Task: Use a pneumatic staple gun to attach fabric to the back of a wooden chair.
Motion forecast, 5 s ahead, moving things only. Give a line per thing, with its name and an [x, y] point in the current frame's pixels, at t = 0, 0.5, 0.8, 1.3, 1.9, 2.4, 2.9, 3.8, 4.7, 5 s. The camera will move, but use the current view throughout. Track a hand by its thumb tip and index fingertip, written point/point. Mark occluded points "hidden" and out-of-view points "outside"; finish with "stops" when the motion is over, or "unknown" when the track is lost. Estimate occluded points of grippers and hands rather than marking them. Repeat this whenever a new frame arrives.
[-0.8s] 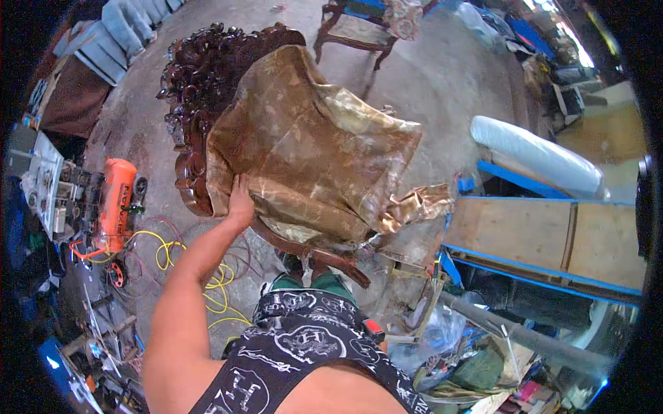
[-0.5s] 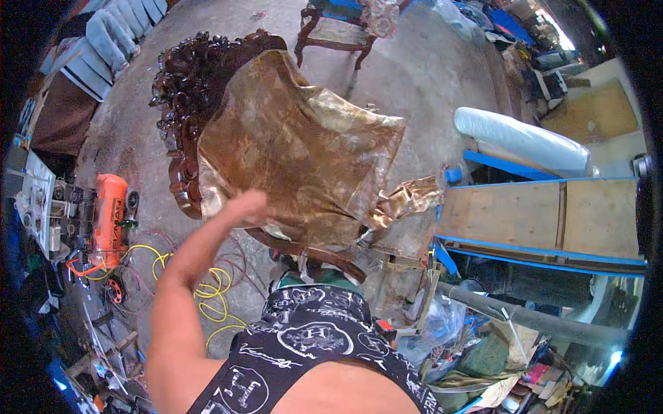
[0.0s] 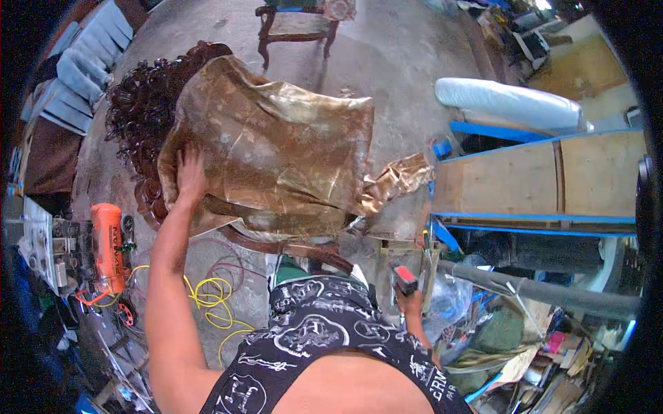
gold floral upholstery fabric: [269, 153] [270, 154] [257, 151] [259, 156] [259, 156] [259, 156] [259, 156] [259, 156] [245, 132] [244, 123]
red pneumatic staple gun: [404, 278] [405, 302] [391, 309] [447, 271] [457, 150] [478, 78] [407, 22] outside [396, 122] [385, 113]
left hand: [203, 172]/[200, 142] [226, 159]/[226, 144] [206, 155]/[200, 144] [292, 231]/[287, 227] [311, 252]/[300, 264] [321, 240]/[315, 250] [313, 246]/[306, 259] [309, 243]/[306, 258] [189, 178]/[182, 181] [208, 173]/[198, 197]
right hand: [396, 293]/[400, 290] [392, 308]/[398, 303] [380, 312]/[386, 313] [441, 268]/[443, 272] [457, 137]/[456, 151] [486, 56]/[481, 70] outside/[406, 5] outside [400, 130]/[395, 125] [390, 123]/[391, 119]

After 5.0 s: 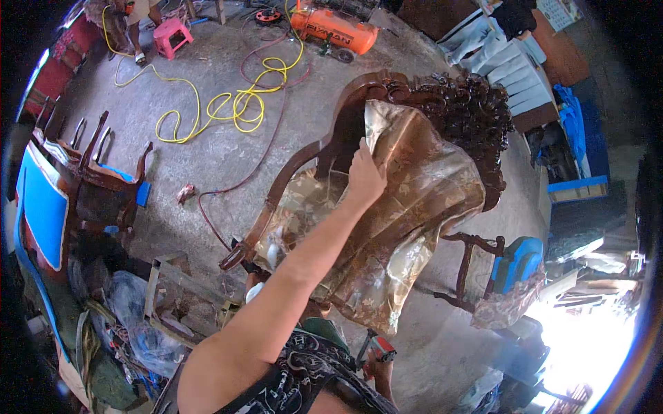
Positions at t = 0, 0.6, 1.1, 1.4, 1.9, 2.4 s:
gold floral upholstery fabric: [406, 212] [378, 202] [376, 216] [366, 213] [350, 207] [339, 202]
red pneumatic staple gun: [379, 349] [384, 350] [363, 389] [355, 403] [385, 381] [429, 361]
left hand: [380, 164]/[360, 145] [325, 219]/[312, 215] [318, 196]/[308, 197] [299, 115]/[291, 119] [343, 274]/[332, 248] [351, 196]/[345, 176]
right hand: [368, 352]/[371, 353] [378, 352]/[378, 353] [353, 387]/[359, 385] [348, 400]/[356, 395] [380, 384]/[382, 381] [426, 360]/[429, 357]

